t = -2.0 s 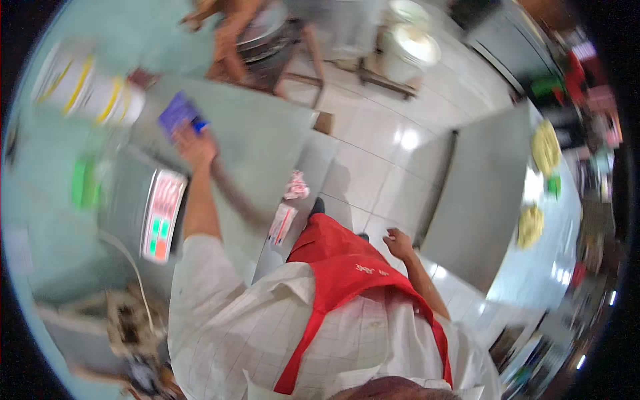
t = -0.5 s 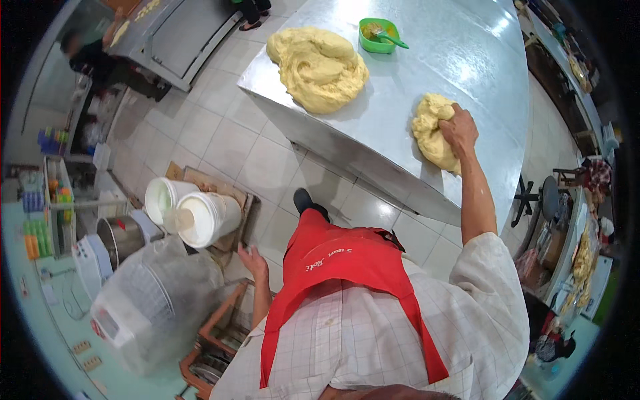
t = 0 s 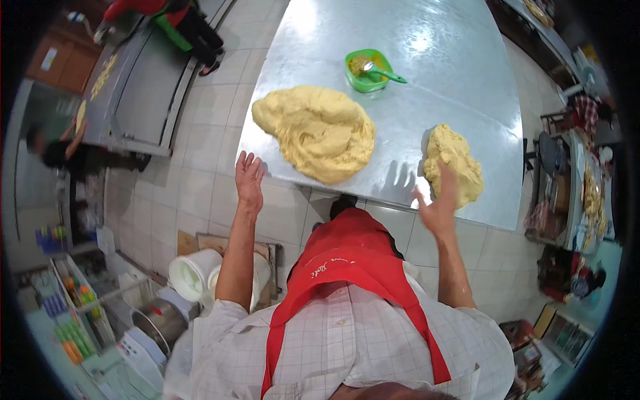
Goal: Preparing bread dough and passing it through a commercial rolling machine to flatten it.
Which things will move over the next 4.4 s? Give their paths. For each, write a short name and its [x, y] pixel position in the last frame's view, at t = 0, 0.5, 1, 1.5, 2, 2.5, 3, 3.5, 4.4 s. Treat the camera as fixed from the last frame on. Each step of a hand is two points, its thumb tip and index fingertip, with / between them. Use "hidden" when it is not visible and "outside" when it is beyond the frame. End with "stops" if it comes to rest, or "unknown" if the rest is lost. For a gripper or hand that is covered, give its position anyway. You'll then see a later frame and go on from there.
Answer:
large yellow dough mass: [318, 133] [319, 129] [322, 122] [330, 123] [381, 133] stops
smaller yellow dough lump: [453, 165] [453, 165] [453, 165] [453, 165] [453, 170] [440, 156] [481, 229] outside outside
left hand: [255, 161]/[245, 154] [271, 126]/[252, 97] [293, 106]/[313, 102] [294, 99]/[321, 101] [342, 117]/[343, 89] [443, 146]/[438, 136] [490, 265]/[508, 248] [481, 349]/[494, 349] [429, 225]/[439, 206]
right hand: [418, 189]/[440, 161] [348, 174]/[348, 161] [352, 142]/[344, 134] [361, 132]/[353, 122] [433, 197]/[477, 204] [444, 177]/[473, 178] [475, 251]/[477, 232] outside [423, 224]/[443, 202]

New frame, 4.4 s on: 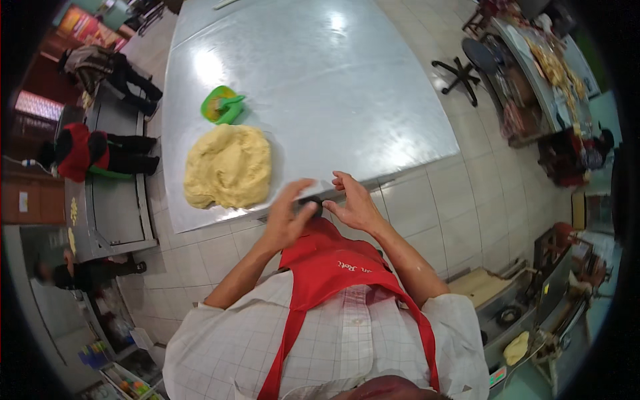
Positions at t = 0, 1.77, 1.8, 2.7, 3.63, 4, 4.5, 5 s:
large yellow dough mass: [228, 167] [520, 249] [525, 251] [566, 306] [564, 302] [557, 301] stops
blue plastic dough scraper: outside outside outside outside [502, 366] [566, 300] [560, 275] [561, 285]
left hand: [310, 206]/[310, 183] [527, 233]/[522, 218] [534, 236]/[530, 221] [559, 261]/[563, 257] [562, 275]/[567, 271] [557, 284]/[560, 284] [560, 272]/[560, 269] [558, 273]/[561, 275]
right hand: [328, 205]/[339, 173] [535, 294]/[544, 268] [539, 296]/[548, 273] [453, 389]/outside [510, 365]/[503, 370] [567, 301]/[565, 303] [560, 277]/[559, 278] [562, 284]/[560, 288]

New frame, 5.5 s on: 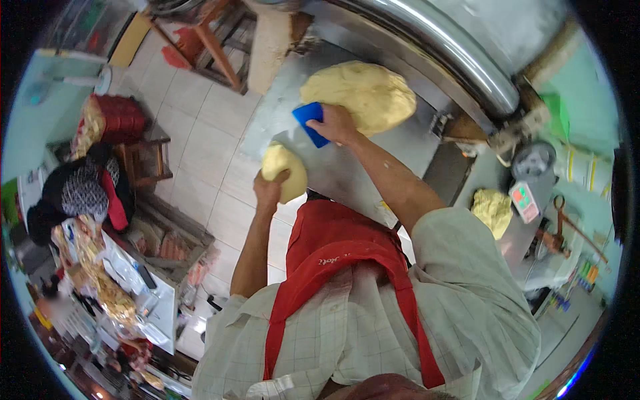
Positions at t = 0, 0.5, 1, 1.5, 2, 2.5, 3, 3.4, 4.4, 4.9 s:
large yellow dough mass: [362, 96] [362, 96] [362, 96] [362, 96] [362, 96] [348, 98] [356, 109] [312, 140] stops
smaller yellow dough lump: [491, 211] [491, 211] [491, 211] [481, 221] [491, 217] [480, 216] stops
blue plastic dough scraper: [312, 123] [466, 232] [495, 241] stops
small cut piece of dough: [284, 171] [423, 212] [476, 215] hidden hidden hidden hidden hidden hidden hidden
left hand: [288, 173]/[279, 166] [423, 224]/[421, 195] [471, 222]/[485, 183] [466, 218]/[484, 197] [468, 216]/[479, 185] [349, 98]/[326, 57] [341, 137]/[334, 105] [297, 138]/[273, 111] [306, 125]/[303, 101] [304, 128]/[296, 104]
right hand: [308, 124]/[317, 115] [467, 232]/[471, 223] [501, 228]/[510, 230] [467, 231]/[482, 221] [506, 228]/[527, 220] [468, 230]/[475, 211] [383, 96]/[380, 94] [291, 171]/[300, 151] [370, 220]/[383, 205] [364, 175]/[368, 169]

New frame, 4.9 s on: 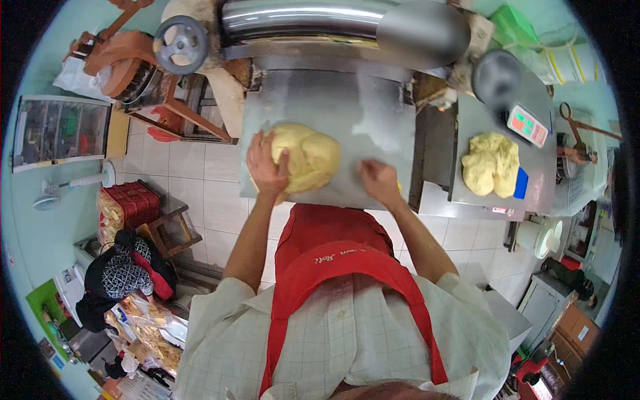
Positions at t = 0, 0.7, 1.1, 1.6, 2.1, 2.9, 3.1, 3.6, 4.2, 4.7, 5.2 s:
large yellow dough mass: [303, 158] [292, 152] [297, 155] [301, 157] [295, 166] [347, 113] outside outside outside [323, 56] [320, 1]
left hand: [286, 151]/[271, 133] [296, 159]/[284, 138] [293, 161]/[281, 141] [291, 158]/[278, 137] [287, 146]/[267, 133] [278, 195]/[259, 110] outside [271, 90]/[278, 85] [277, 58]/[287, 54] [305, 112]/[310, 111] [240, 27]/[277, 30]
right hand: [361, 172]/[363, 165] [383, 106]/[402, 93] [300, 122]/[288, 105] [388, 152]/[383, 146] [444, 111]/[432, 121] [407, 102]/[393, 76] unknown

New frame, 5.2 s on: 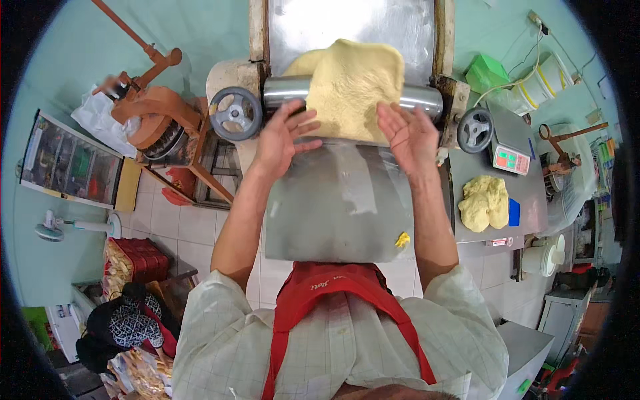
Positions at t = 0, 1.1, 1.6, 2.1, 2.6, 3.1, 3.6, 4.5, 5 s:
large yellow dough mass: [350, 92] [351, 119] [362, 107] [353, 108] [344, 119] [354, 133] [359, 103] [348, 141] [357, 100]
left hand: [284, 108]/[309, 112] [338, 153]/[330, 142] [315, 119]/[327, 127] [305, 167]/[299, 161] [321, 148]/[314, 134] [344, 169]/[342, 167] [323, 123]/[338, 127] [354, 177]/[345, 176] [395, 131]/[364, 73]
right hand: [417, 110]/[392, 105] [370, 165]/[371, 156] [380, 135]/[374, 129] [379, 174]/[370, 188] [377, 156]/[379, 148] [373, 178]/[365, 175] [381, 149]/[357, 160] [368, 165]/[363, 163] [386, 105]/[368, 96]

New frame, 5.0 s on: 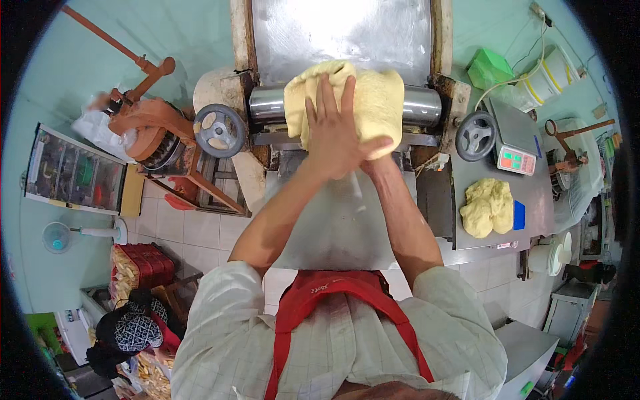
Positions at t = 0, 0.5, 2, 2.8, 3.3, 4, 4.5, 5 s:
large yellow dough mass: [347, 105] [341, 106] [345, 103] [336, 115] [343, 116] [342, 87] [349, 86] [352, 82]
left hand: [385, 139]/[348, 78] [367, 115]/[360, 85] [366, 109]/[335, 67] [327, 195]/[311, 177] [326, 157]/[323, 153] [375, 124]/[349, 81] [358, 56]/[342, 34] [329, 175]/[308, 162]
right hand: [377, 110]/[358, 100] [380, 205]/[373, 209] [375, 163]/[334, 170] [405, 182]/[390, 189] [362, 156]/[364, 144] [382, 118]/[345, 107] [374, 204]/[353, 211] [407, 168]/[400, 170]

